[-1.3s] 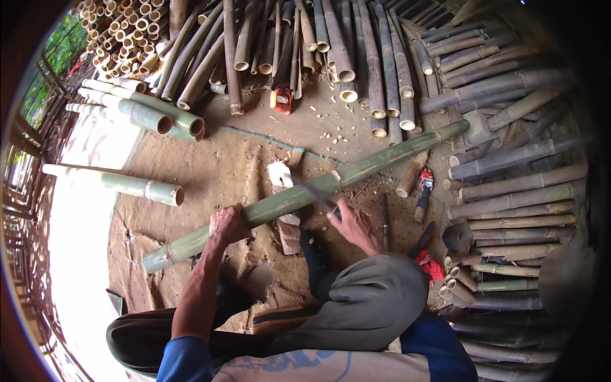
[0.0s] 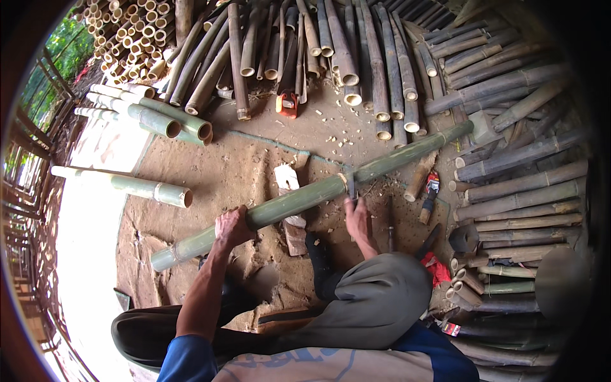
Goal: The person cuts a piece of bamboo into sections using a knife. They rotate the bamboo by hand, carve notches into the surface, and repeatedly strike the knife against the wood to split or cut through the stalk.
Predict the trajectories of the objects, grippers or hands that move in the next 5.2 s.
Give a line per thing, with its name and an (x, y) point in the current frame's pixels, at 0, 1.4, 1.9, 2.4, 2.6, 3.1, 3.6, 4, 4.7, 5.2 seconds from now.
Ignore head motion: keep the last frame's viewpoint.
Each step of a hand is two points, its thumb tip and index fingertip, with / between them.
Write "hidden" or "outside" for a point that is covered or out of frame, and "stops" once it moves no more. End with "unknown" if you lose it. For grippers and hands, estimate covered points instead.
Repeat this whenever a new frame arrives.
long green bamboo pole: (311, 196) (302, 201) (310, 197) (300, 201) (303, 197) (306, 192) (313, 203) (268, 235) (277, 195) (317, 137)
machete with dark handle: (351, 187) (365, 175) (350, 185) (383, 211) (375, 218) (377, 220) hidden hidden hidden (369, 213)
left hand: (255, 234)/(245, 218) (260, 235)/(254, 218) (257, 237)/(254, 223) (256, 241)/(250, 219) (242, 238)/(239, 208) (130, 259)/(127, 232) (163, 288)/(154, 268) (131, 308)/(118, 295) (189, 312)/(178, 300) (246, 239)/(234, 227)
right hand: (340, 205)/(351, 204) (354, 192)/(362, 193) (343, 200)/(354, 195) (375, 198)/(367, 213) (367, 224)/(372, 231) (347, 198)/(350, 199) (355, 179)/(346, 178) (323, 225)/(306, 211) (341, 131)/(328, 135) (370, 227)/(380, 225)

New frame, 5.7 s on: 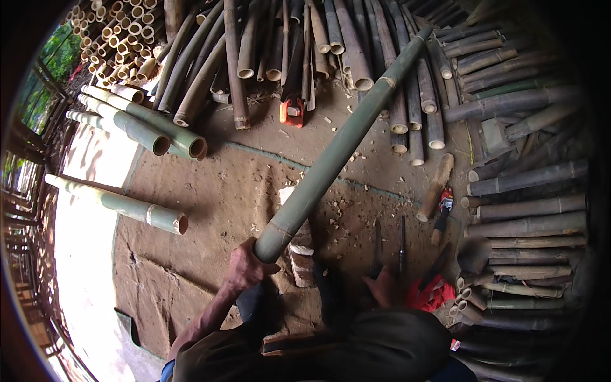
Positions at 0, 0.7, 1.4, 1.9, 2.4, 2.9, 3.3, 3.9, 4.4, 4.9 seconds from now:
long green bamboo pole: (346, 143) (359, 147) (354, 148) (361, 138) (352, 142) (357, 144) (352, 145) (350, 149) (357, 149) (357, 151)
machete with dark handle: (377, 248) (337, 211) (335, 209) (329, 208) (292, 244) (354, 195) (310, 236) (314, 230) (371, 208) (341, 210)
left hand: (276, 267)/(262, 248) (298, 254)/(295, 236) (300, 250)/(295, 243) (294, 245)/(296, 236) (293, 247)/(293, 245) (302, 244)/(310, 251) (302, 245)/(312, 250) (302, 252)/(312, 259) (297, 255)/(302, 254) (289, 245)/(288, 243)
right hand: (366, 277)/(384, 270) (344, 248)/(353, 234) (344, 236)/(354, 225) (337, 234)/(348, 225) (320, 259)/(330, 243) (351, 224)/(358, 222) (327, 255)/(337, 243) (329, 253)/(339, 244) (366, 233)/(364, 238) (344, 244)/(352, 239)

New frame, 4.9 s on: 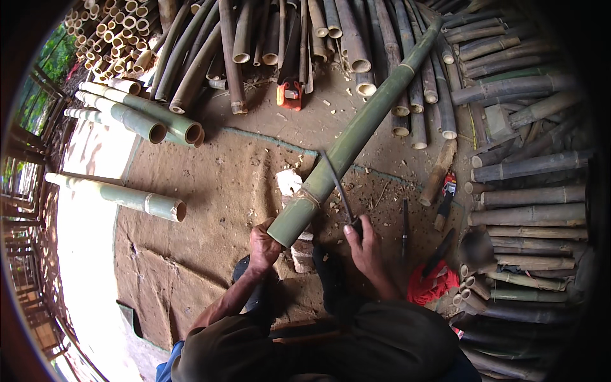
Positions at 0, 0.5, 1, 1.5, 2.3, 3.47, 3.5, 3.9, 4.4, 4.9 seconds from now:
long green bamboo pole: (358, 134) (359, 130) (365, 134) (361, 135) (359, 132) (360, 136) (362, 136) (353, 129) (382, 129) (382, 120)
machete with dark handle: (341, 193) (279, 235) (305, 202) (338, 189) (318, 208) (297, 230) (318, 208) (370, 186) (371, 207) (371, 207)
left hand: (288, 230)/(288, 227) (275, 230)/(276, 219) (276, 231)/(278, 218) (289, 232)/(287, 226) (291, 235)/(299, 239) (301, 237)/(310, 251) (301, 236)/(310, 252) (289, 237)/(295, 250) (303, 265)/(314, 242) (324, 275)/(303, 248)
right hand: (345, 228)/(353, 223) (318, 245)/(329, 230) (324, 233)/(338, 223) (341, 218)/(352, 216) (334, 234)/(345, 228) (329, 240)/(339, 227) (332, 235)/(343, 224) (359, 205)/(362, 206) (380, 133)/(374, 136) (363, 138)/(361, 140)

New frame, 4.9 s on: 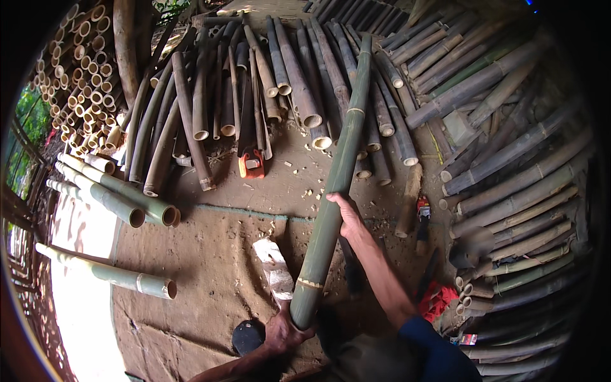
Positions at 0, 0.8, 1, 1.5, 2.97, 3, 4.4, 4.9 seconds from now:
long green bamboo pole: (342, 172) (395, 52) outside (151, 32) (183, 305) (183, 304) (176, 306) (178, 304)
machete with dark handle: (348, 263) (348, 263) (348, 263) (348, 263) (348, 263) (348, 263) (280, 277) (288, 274)
left hand: (317, 327)/(292, 306) (331, 219)/(302, 150) (449, 112)/outside (161, 110)/(131, 78) (156, 309)/(138, 305) (163, 306)/(137, 298) (216, 313)/(211, 298) (218, 311)/(215, 296)
right hand: (328, 194)/(327, 195) (328, 186)/(340, 160) (312, 208)/(329, 177) (292, 247)/(299, 214) (302, 292)/(296, 269) (297, 292)/(292, 268) (304, 295)/(304, 276) (321, 288)/(323, 276)

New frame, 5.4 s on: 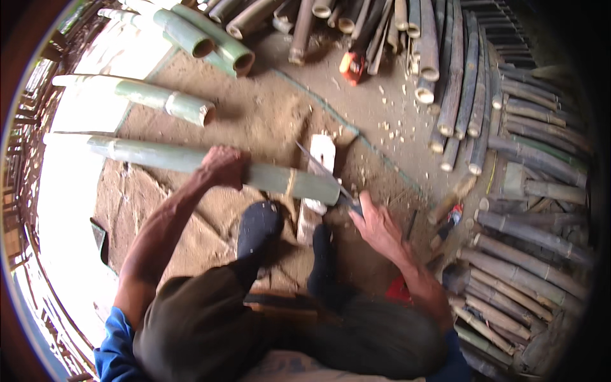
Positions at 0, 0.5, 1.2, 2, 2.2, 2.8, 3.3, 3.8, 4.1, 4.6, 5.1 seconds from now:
machete with dark handle: (332, 180) (344, 168) (351, 183) (347, 186) (334, 175) (344, 185) (335, 178) (327, 164) (347, 184) (322, 169) (329, 164)
left hand: (235, 187)/(240, 169) (238, 179)/(243, 163) (244, 166)/(244, 159) (235, 178)/(238, 162) (235, 173)/(235, 164) (239, 172)/(239, 159) (227, 188)/(234, 167) (231, 181)/(236, 165) (235, 174)/(238, 163) (239, 164)/(234, 158) (238, 170)/(236, 164)
right hand: (352, 214)/(364, 204) (361, 214)/(372, 205) (367, 204)/(378, 202) (369, 215)/(380, 209) (359, 217)/(372, 203) (362, 215)/(373, 209) (358, 206)/(370, 200) (357, 212)/(369, 195) (365, 212)/(376, 204) (351, 214)/(365, 200) (352, 218)/(369, 204)

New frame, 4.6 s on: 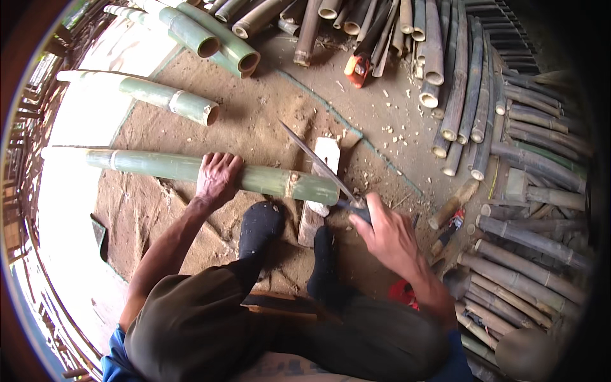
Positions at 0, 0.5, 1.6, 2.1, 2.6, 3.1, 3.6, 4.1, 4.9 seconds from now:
long green bamboo pole: (189, 168) (190, 168) (191, 168) (193, 168) (193, 170) (187, 172) (189, 162) (197, 148) (194, 150)
machete with dark handle: (327, 172) (333, 167) (348, 188) (339, 179) (349, 182) (329, 168) (303, 176) (335, 169) (323, 173)
left hand: (243, 165)/(238, 159) (242, 171)/(240, 164) (232, 191)/(238, 169) (235, 183)/(241, 165) (236, 170)/(239, 158) (223, 194)/(232, 166) (189, 174)/(198, 158) (225, 177)/(235, 158) (224, 173)/(234, 156)
right hand: (354, 218)/(368, 204) (355, 222)/(373, 209) (354, 216)/(365, 201) (366, 204)/(368, 194) (371, 206)/(377, 198) (349, 204)/(357, 191) (324, 207)/(331, 182) (351, 210)/(361, 195) (348, 212)/(360, 201)

